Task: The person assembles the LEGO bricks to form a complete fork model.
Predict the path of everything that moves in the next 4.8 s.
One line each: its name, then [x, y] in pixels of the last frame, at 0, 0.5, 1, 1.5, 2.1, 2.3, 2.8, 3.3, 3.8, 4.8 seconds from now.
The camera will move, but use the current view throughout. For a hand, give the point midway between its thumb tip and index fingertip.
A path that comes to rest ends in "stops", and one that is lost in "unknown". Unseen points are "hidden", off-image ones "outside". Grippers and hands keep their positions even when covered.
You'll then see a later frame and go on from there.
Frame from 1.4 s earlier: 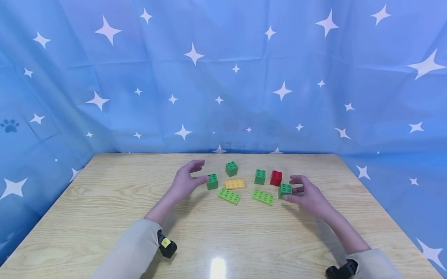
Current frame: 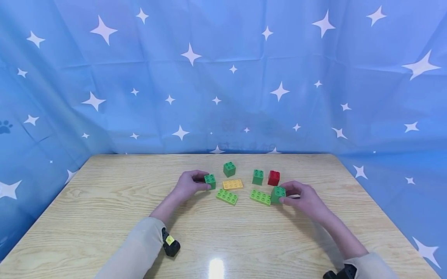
green square LEGO brick: [278, 195] [257, 208] [239, 218] [233, 220] [233, 220] [234, 220] [234, 222] stops
green square LEGO brick: [210, 182] [209, 182] [209, 185] [211, 195] [221, 209] [223, 210] [229, 210] [232, 211] stops
left hand: [215, 181] [214, 182] [214, 184] [216, 194] [225, 208] [228, 211] [233, 210] [238, 211] [240, 209] [242, 210]
right hand: [285, 194] [263, 207] [247, 218] [239, 220] stops

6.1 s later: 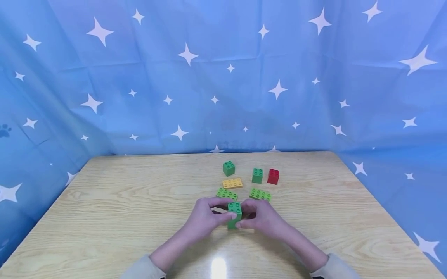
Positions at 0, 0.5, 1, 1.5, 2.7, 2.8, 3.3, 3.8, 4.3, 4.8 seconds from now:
green square LEGO brick: [234, 223] [234, 224] [234, 224] [210, 215] [185, 209] stops
green square LEGO brick: [235, 211] [235, 211] [235, 211] [210, 203] [184, 197] stops
left hand: [242, 209] [240, 209] [238, 216] [213, 206] [187, 200] [186, 200] [178, 188] [198, 184] [233, 193] [236, 191]
right hand: [240, 219] [240, 219] [243, 215] [217, 206] [194, 200] [195, 200] [210, 198] [240, 191] [263, 190] [268, 190]

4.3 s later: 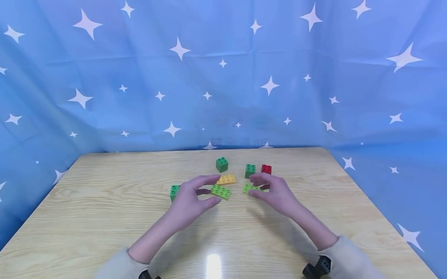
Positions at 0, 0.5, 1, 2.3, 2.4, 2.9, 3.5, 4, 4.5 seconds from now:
lime green LEGO plate: [221, 191] [221, 191] [220, 191] [217, 202] [218, 203] [220, 205] stops
lime green LEGO plate: [251, 189] [251, 189] [253, 191] [252, 201] [250, 203] [246, 205] stops
left hand: [226, 189] [228, 187] [228, 189] [221, 203] [221, 204] [223, 206] stops
right hand: [255, 186] [261, 186] [259, 190] [258, 202] [257, 203] [253, 206] stops

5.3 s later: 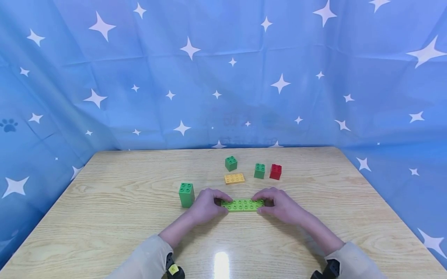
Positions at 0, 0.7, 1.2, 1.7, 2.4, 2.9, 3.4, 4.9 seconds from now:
green square LEGO brick: [260, 170] [260, 170] [260, 170] [259, 171] [257, 172] [258, 183] [265, 197] [262, 201]
right hand: [260, 206] [267, 185] [268, 162] [263, 166] [263, 168] [265, 180] [271, 193] [268, 200]

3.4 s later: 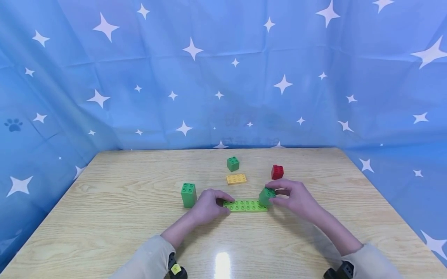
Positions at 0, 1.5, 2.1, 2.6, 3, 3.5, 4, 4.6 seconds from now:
right hand: [274, 193] [270, 201] [268, 201] [266, 201] stops

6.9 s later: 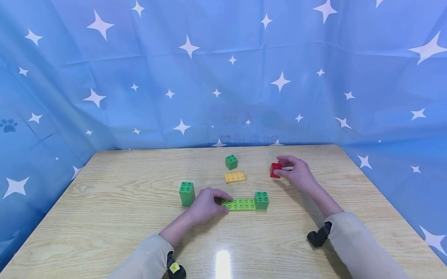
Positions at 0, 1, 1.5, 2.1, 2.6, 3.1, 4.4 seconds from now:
red square LEGO brick: [276, 170] [272, 173] [260, 174] [249, 190] [247, 197] stops
right hand: [282, 165] [278, 170] [266, 171] [253, 187] [250, 196] stops

